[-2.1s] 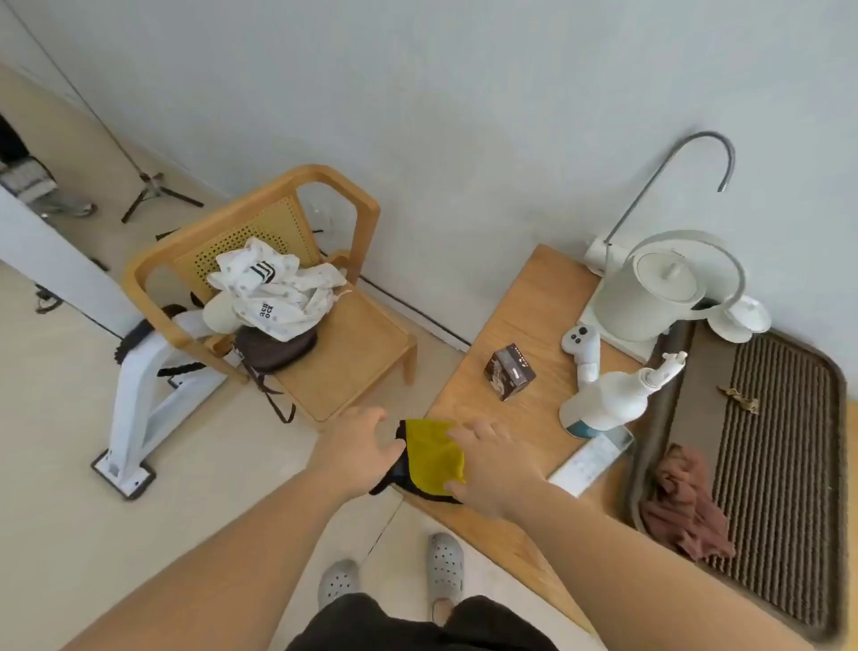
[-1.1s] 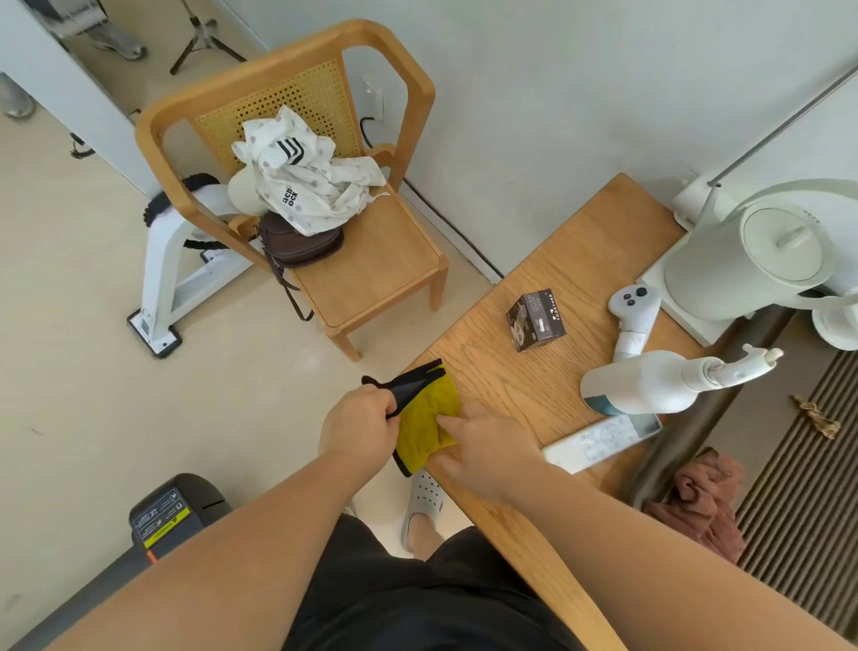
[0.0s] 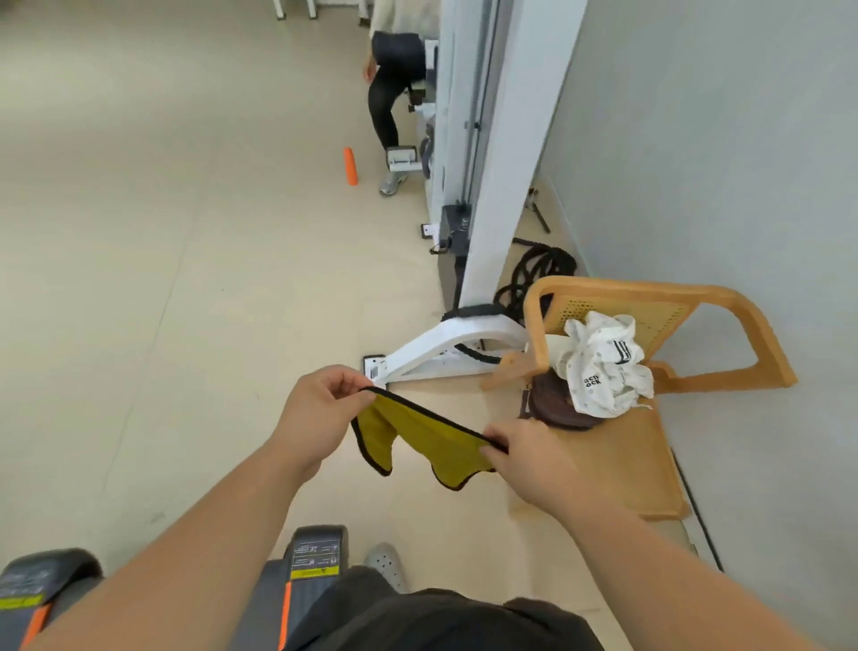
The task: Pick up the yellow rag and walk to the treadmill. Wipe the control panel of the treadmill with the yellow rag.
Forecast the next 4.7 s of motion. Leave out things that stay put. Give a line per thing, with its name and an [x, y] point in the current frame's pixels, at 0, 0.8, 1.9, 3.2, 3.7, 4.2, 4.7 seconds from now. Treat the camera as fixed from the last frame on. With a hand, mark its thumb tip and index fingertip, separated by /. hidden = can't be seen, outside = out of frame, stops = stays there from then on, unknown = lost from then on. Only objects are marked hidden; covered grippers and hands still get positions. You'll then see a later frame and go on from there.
yellow rag with black trim: [426, 438] [154, 284] outside hidden hidden hidden hidden
left hand: [367, 398]/[372, 396] [99, 319]/[95, 316] outside unknown
right hand: [484, 447]/[479, 450] [205, 245]/[197, 243] outside unknown

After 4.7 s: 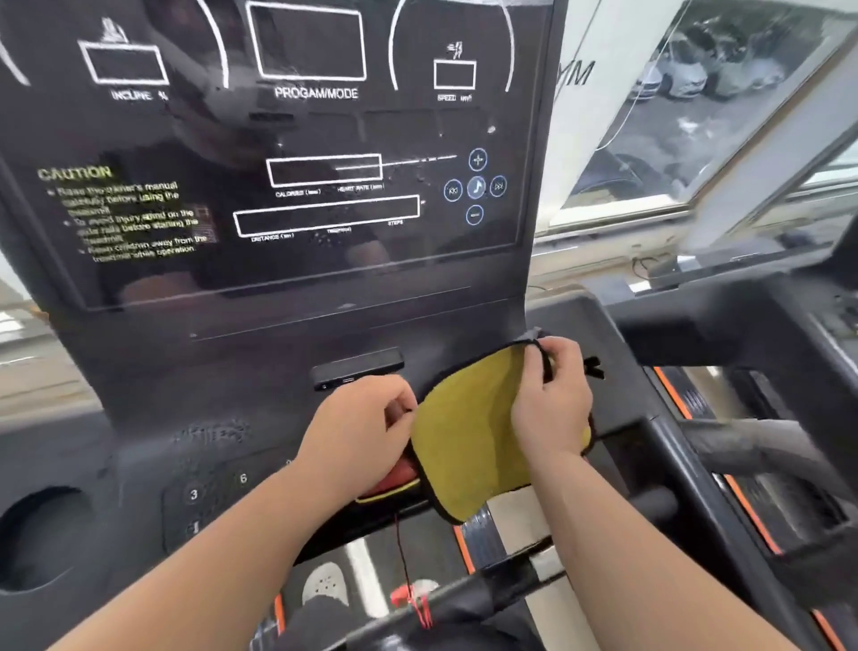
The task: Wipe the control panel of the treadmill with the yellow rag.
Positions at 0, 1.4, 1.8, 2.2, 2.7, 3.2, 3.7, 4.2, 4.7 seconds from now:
yellow rag with black trim: [488, 430] [501, 397] [496, 413] [494, 390] [513, 392] [523, 407] [505, 428] [485, 425] [479, 429]
left hand: [411, 416]/[412, 416] [326, 459]/[288, 444] [323, 461]/[286, 443] [321, 462]/[285, 444] stops
right hand: [540, 349]/[538, 347] [458, 394]/[495, 322] [460, 452]/[453, 387] [432, 398]/[460, 318] [462, 394]/[495, 313] [500, 430]/[488, 366] [472, 467]/[457, 409] [446, 465]/[437, 403] [434, 468]/[430, 403]

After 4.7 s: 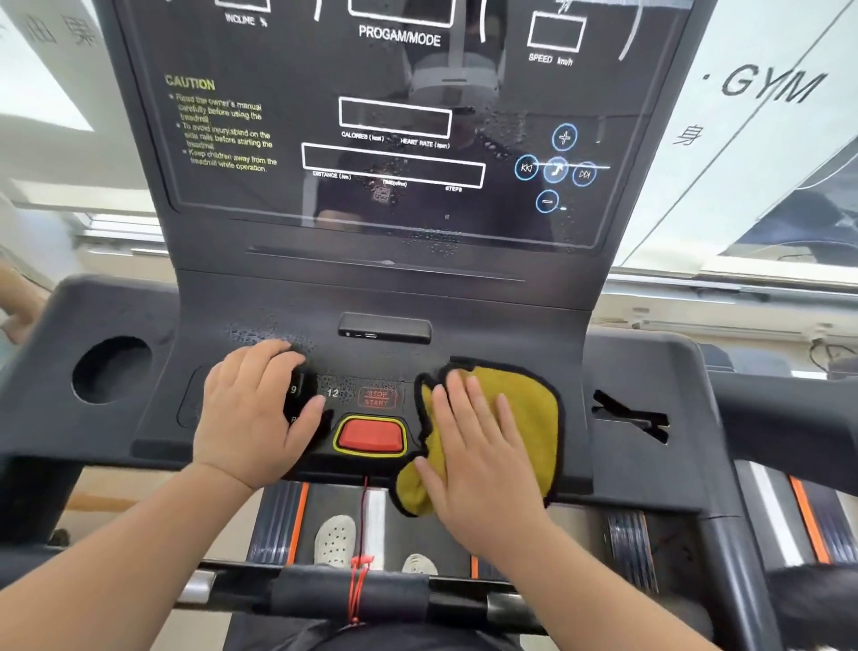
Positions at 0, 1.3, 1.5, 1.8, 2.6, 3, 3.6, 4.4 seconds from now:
yellow rag with black trim: [483, 435] [429, 419] [436, 422] [386, 421] [285, 399] [270, 414] [253, 409] [259, 399]
left hand: [314, 396]/[294, 369] [294, 395]/[291, 364] [228, 392]/[231, 359] [154, 371]/[158, 339] [145, 365]/[157, 337] [143, 362]/[159, 337] [130, 357]/[157, 338] [113, 349]/[148, 332]
right hand: [419, 453]/[443, 390] [353, 410]/[410, 348] [380, 418]/[444, 358] [318, 392]/[389, 355] [230, 368]/[317, 328] [210, 425]/[264, 362] [183, 430]/[246, 357] [194, 396]/[264, 332]

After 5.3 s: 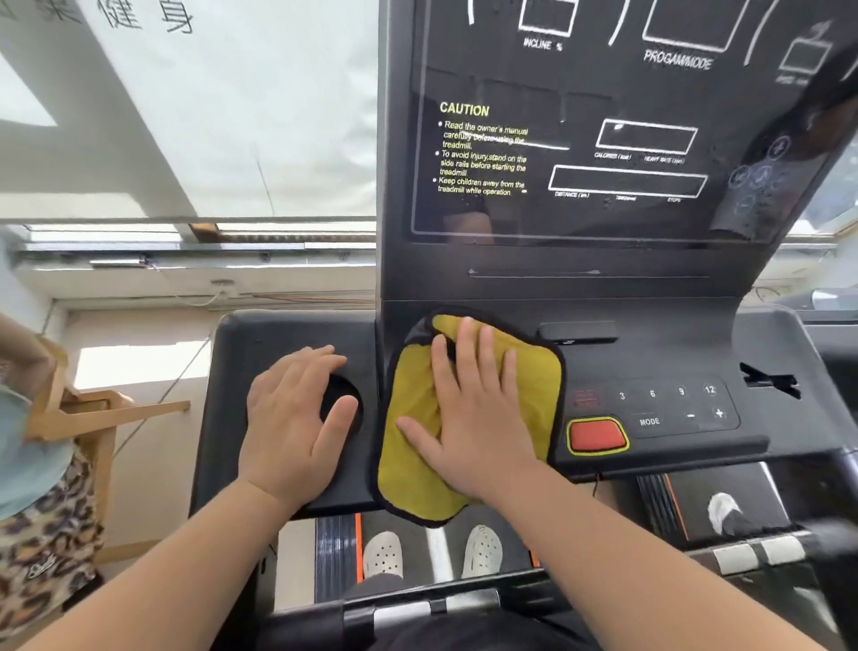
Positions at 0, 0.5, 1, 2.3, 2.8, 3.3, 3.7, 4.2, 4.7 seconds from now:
yellow rag with black trim: [469, 413] [517, 421] [502, 448] [487, 439] [445, 437] [515, 433] [547, 431] [441, 445] [527, 437]
left hand: [345, 389]/[345, 365] [355, 394]/[348, 365] [344, 389]/[344, 365] [349, 392]/[344, 365] [363, 395]/[346, 370] [369, 408]/[354, 376] [367, 410]/[353, 377] [364, 401]/[356, 367] [375, 422]/[358, 381]
right hand: [401, 414]/[440, 337] [459, 428]/[497, 355] [448, 510]/[459, 420] [444, 485]/[443, 398] [385, 465]/[379, 404] [440, 434]/[483, 367] [501, 432]/[529, 369] [375, 487]/[379, 407] [417, 489]/[454, 386]

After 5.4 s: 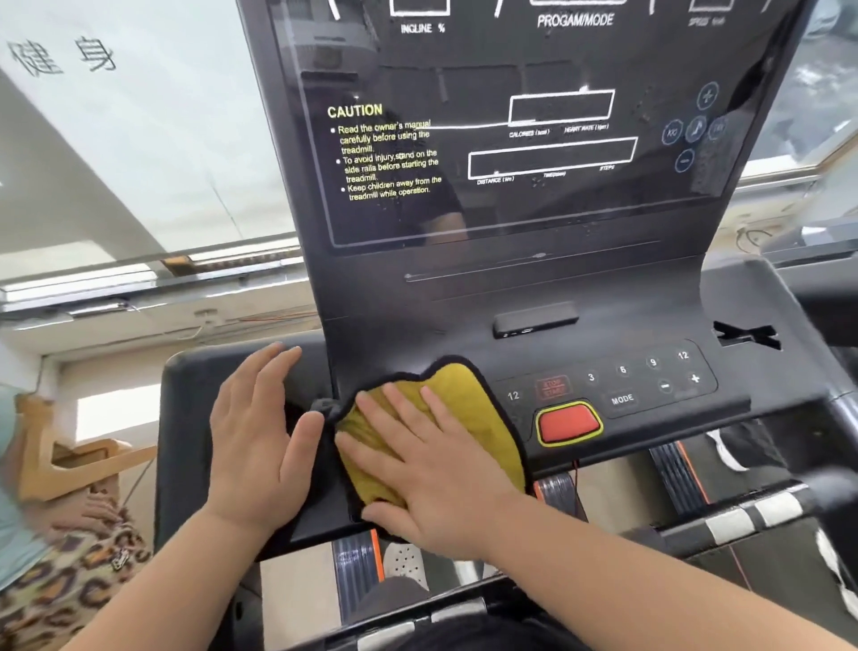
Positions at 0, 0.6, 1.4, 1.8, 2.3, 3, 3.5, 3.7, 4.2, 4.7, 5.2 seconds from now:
yellow rag with black trim: [429, 443] [424, 438] [441, 386] [392, 353] [478, 243] [448, 211] [419, 104] [443, 208] [441, 7] [528, 84] [380, 120]
left hand: [314, 393]/[296, 351] [328, 386]/[319, 335] [283, 282]/[304, 245] [234, 243]/[265, 220] [245, 163]/[246, 114] [216, 107]/[251, 82] [177, 86]/[214, 48] [207, 66]/[238, 36] [237, 96]/[237, 38] [245, 81]/[254, 44] [205, 63]/[243, 38]
right hand: [364, 500]/[345, 426] [353, 471]/[350, 391] [374, 408]/[363, 324] [330, 369]/[325, 271] [404, 213]/[469, 133] [387, 260]/[374, 153] [324, 94]/outside [372, 230]/[349, 135] outside [449, 51]/outside [296, 121]/outside

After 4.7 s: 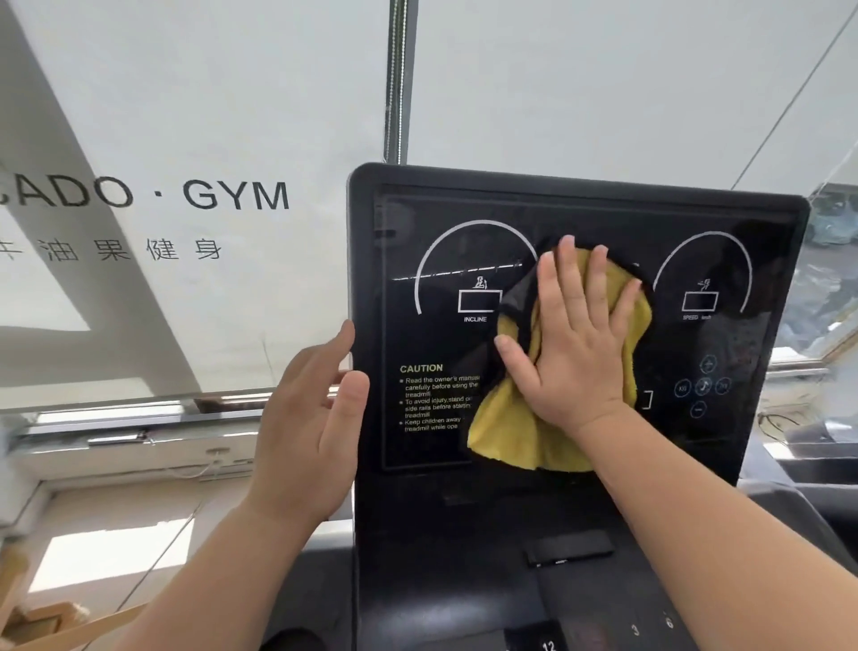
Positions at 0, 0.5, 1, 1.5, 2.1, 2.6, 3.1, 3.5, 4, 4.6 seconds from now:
yellow rag with black trim: [563, 360] [443, 377] [557, 317] [502, 431] [508, 353] [637, 427] [630, 380] [732, 383] [715, 375] [733, 295]
left hand: [353, 371]/[357, 326] [332, 369]/[351, 323] [368, 389]/[355, 332] [370, 390]/[352, 343] [396, 406]/[346, 344] [425, 440]/[350, 367] [576, 472]/[537, 393] [615, 462]/[573, 385] [618, 454]/[571, 383] [620, 447]/[574, 381]
right hand: [500, 329]/[547, 252] [374, 370]/[376, 289] [501, 266]/[558, 196] [436, 433]/[444, 359] [446, 324]/[497, 247] [579, 409]/[617, 338] [567, 366]/[598, 288] [665, 376]/[693, 299] [642, 380]/[660, 301] [688, 252]/[755, 190]

